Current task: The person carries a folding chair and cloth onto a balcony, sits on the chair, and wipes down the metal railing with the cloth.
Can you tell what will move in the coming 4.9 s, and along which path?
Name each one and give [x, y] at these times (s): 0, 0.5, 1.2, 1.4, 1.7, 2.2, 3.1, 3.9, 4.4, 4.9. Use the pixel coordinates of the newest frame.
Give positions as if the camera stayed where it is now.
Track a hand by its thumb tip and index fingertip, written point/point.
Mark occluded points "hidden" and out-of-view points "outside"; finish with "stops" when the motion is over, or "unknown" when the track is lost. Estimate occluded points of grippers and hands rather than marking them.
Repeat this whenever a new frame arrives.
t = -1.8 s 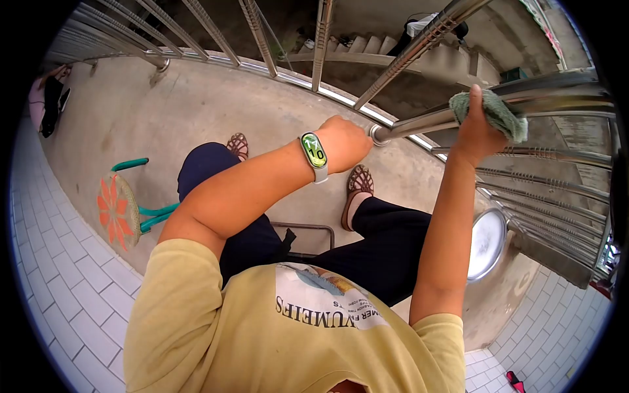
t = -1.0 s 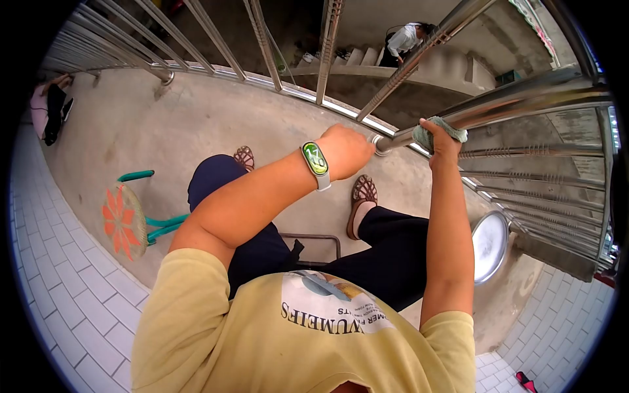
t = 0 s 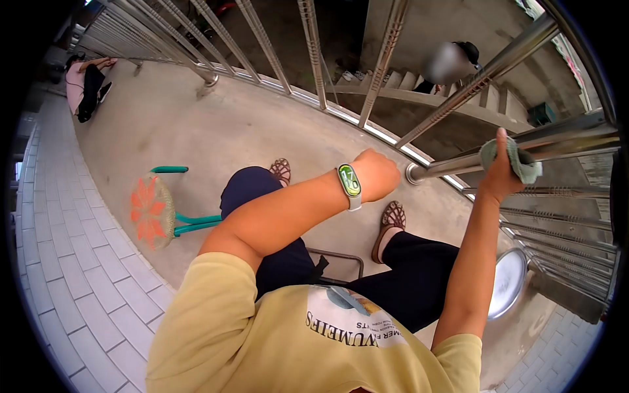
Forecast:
green cleaning cloth: [513, 159] [540, 163] [422, 93] [420, 105] [408, 123] [422, 124] [437, 136] [400, 111] [421, 125] [403, 150]
left hand: [382, 178]/[382, 176] [402, 156]/[399, 150] [407, 87]/[428, 95] [405, 104]/[409, 108] [397, 98]/[399, 98] [390, 101]/[396, 102] [423, 156]/[420, 136] [391, 81]/[396, 75] [387, 95]/[382, 88] [416, 140]/[425, 143]
right hand: [502, 125]/[521, 136] [519, 122]/[539, 118] [435, 84]/[428, 75] [419, 105]/[423, 94] [444, 116]/[438, 108] [468, 111]/[462, 103] [463, 111]/[457, 102] [440, 108]/[434, 101] [459, 105]/[451, 98] [423, 132]/[408, 117]

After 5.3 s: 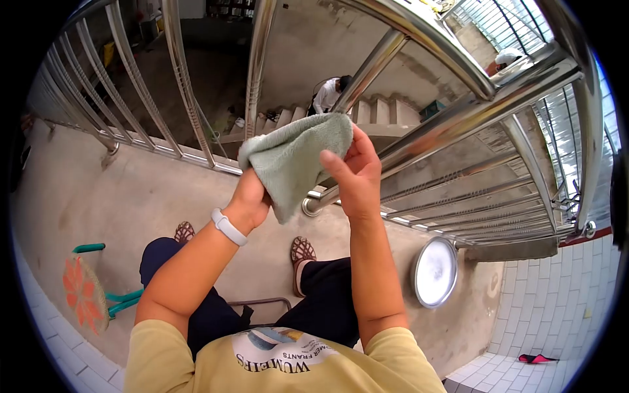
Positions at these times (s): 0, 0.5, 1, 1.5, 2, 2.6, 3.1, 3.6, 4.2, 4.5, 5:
green cleaning cloth: [293, 157] [307, 163] [377, 140] [313, 135] [295, 158] [336, 117] [300, 147] [287, 166] [353, 105] [327, 110] [296, 159]
left hand: [273, 146]/[291, 142] [303, 187]/[304, 152] [242, 130]/[226, 105] [257, 130]/[248, 108] [258, 131]/[248, 109] [261, 136]/[247, 110] [261, 137]/[248, 109] [260, 136]/[247, 109] stops
right hand: [327, 149]/[332, 123] [286, 175]/[295, 144] [354, 136]/[390, 119] [312, 136]/[330, 116] [294, 158]/[305, 142] [328, 116]/[352, 101] [300, 150]/[318, 134] [292, 162]/[303, 155] [339, 100]/[348, 89] [315, 120]/[331, 99] [289, 162]/[298, 150]

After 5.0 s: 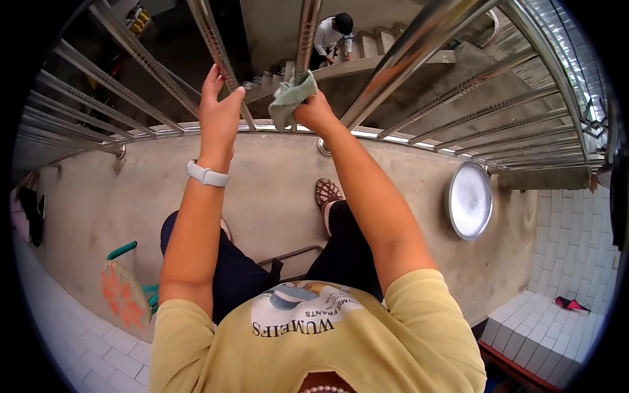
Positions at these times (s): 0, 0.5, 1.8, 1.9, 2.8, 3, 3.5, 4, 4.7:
green cleaning cloth: [291, 98] [292, 89] [291, 79] [292, 84] [286, 89] [288, 72] [294, 53] [292, 101] [289, 74]
left hand: [240, 85]/[216, 66] [239, 83]/[222, 64] [243, 85]/[220, 64] [244, 85]/[220, 64] [243, 84]/[222, 64] [243, 83]/[222, 63] [244, 86]/[220, 64] [242, 80]/[223, 63] [230, 41]/[226, 42]
right hand: [284, 103]/[292, 89] [288, 84]/[293, 73] [280, 79]/[302, 65] [281, 85]/[298, 71] [283, 82]/[296, 75] [285, 67]/[296, 56] [282, 52]/[305, 34] [286, 99]/[301, 87] [281, 69]/[298, 60]

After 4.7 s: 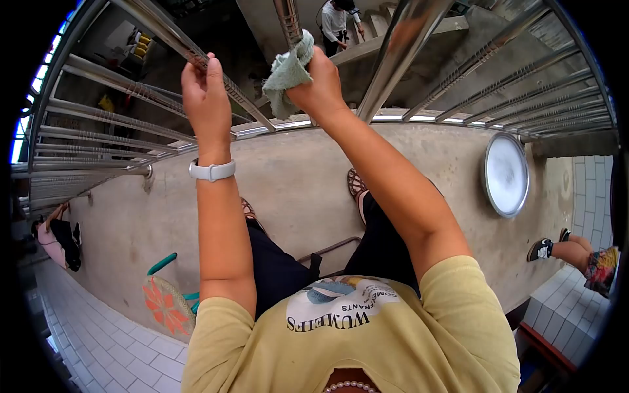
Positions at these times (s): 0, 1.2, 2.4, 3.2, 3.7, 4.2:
green cleaning cloth: [289, 72] [304, 114] [295, 64] [300, 95] stops
left hand: [213, 54]/[213, 55] [243, 80]/[225, 79] [247, 82]/[223, 78] [248, 86]/[222, 78] [314, 192]/[307, 182] outside
right hand: [278, 69]/[295, 55] [298, 109]/[315, 100] [280, 67]/[302, 37] [295, 97]/[304, 73] [295, 93]/[308, 77] [293, 96]/[304, 74]

